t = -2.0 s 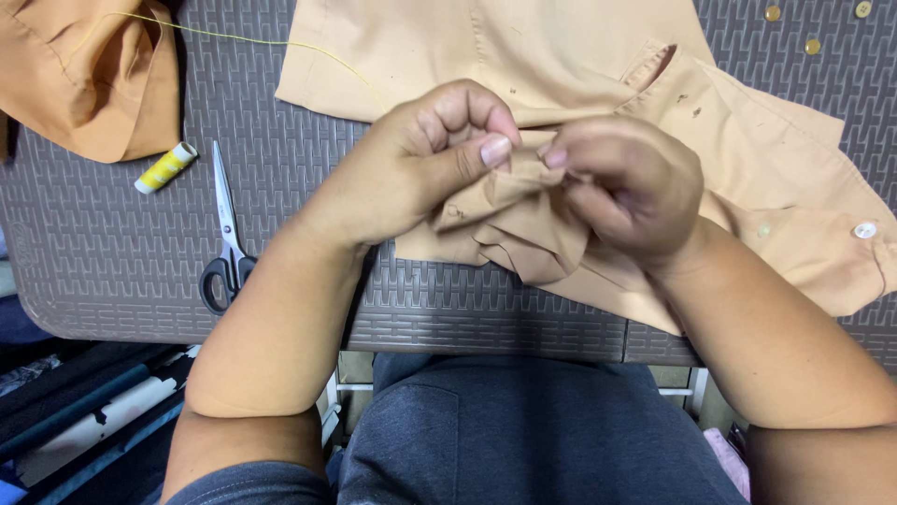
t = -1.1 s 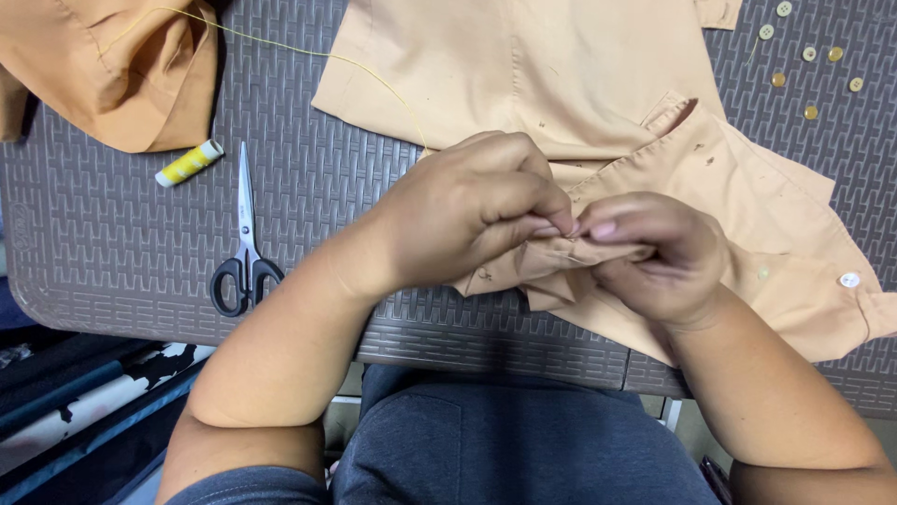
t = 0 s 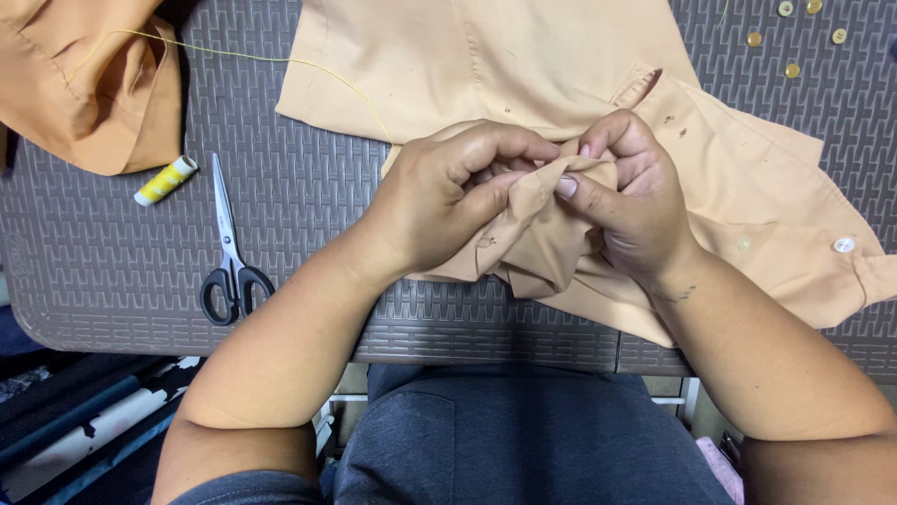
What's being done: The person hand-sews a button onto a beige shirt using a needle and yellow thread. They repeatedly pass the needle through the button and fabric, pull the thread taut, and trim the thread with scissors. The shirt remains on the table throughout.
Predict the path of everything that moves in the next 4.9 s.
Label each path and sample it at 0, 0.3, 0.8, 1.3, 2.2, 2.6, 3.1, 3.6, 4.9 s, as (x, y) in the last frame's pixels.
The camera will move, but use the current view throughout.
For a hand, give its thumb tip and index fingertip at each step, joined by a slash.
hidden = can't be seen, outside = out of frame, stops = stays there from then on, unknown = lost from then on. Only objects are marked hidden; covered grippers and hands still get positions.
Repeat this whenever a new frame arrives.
yellow thread: (280, 59) (286, 59) (288, 64) (291, 59) (366, 107) (270, 82) (268, 80) (266, 92) (411, 105)
left hand: (525, 178)/(541, 148) (522, 190)/(531, 119) (537, 197)/(511, 113) (525, 159)/(526, 127) outside/(237, 4) (451, 142)/(477, 130) (523, 178)/(512, 168) (522, 177)/(516, 162) (278, 59)/(281, 63)
right hand: (570, 176)/(586, 152) (572, 167)/(582, 134) (559, 159)/(571, 126) (560, 163)/(572, 126) (564, 163)/(561, 152) (548, 172)/(554, 154) (541, 178)/(546, 155) (535, 193)/(541, 154) (533, 177)/(535, 153)

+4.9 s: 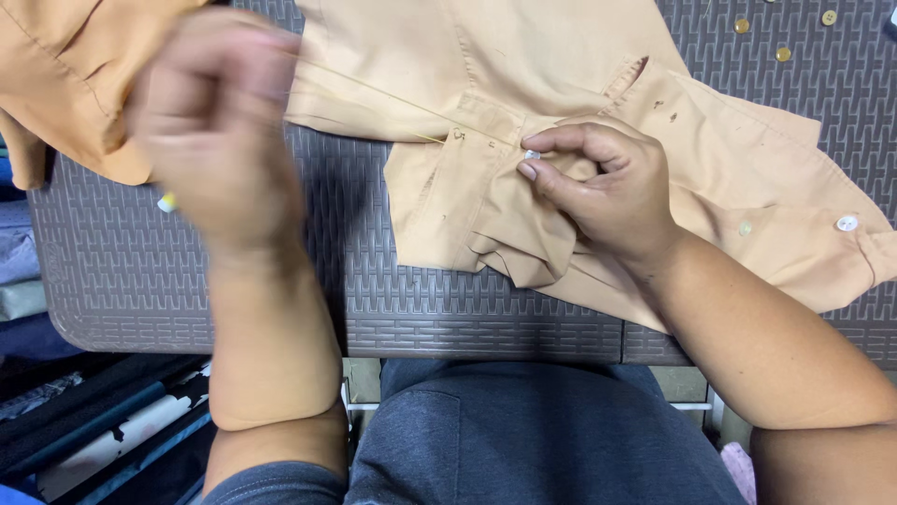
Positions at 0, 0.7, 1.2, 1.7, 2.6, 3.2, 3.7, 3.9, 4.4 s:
small white button: (531, 154) (527, 160) (527, 162) (532, 155) (522, 170) (514, 181) hidden hidden hidden
sewing needle: hidden (514, 166) (482, 138) (291, 93) (514, 169) (518, 164) (532, 169) (533, 168) (518, 150)
yellow thread: (399, 101) (346, 104) (302, 71) (381, 116) (347, 99) (350, 99) (349, 99) stops
left hand: (275, 63)/(279, 67) (507, 170)/(499, 152) (462, 139)/(457, 129) (281, 82)/(266, 85) (507, 173)/(496, 160) (511, 169)/(498, 151) (525, 179)/(516, 160) (524, 176)/(516, 159) (508, 154)/(498, 143)
right hand: (527, 169)/(527, 146) (525, 171)/(526, 144) (519, 177)/(531, 153) (521, 165)/(533, 146) (528, 186)/(530, 165) (525, 205)/(527, 159) (519, 199)/(528, 156) (518, 192)/(526, 150) (527, 194)/(522, 178)

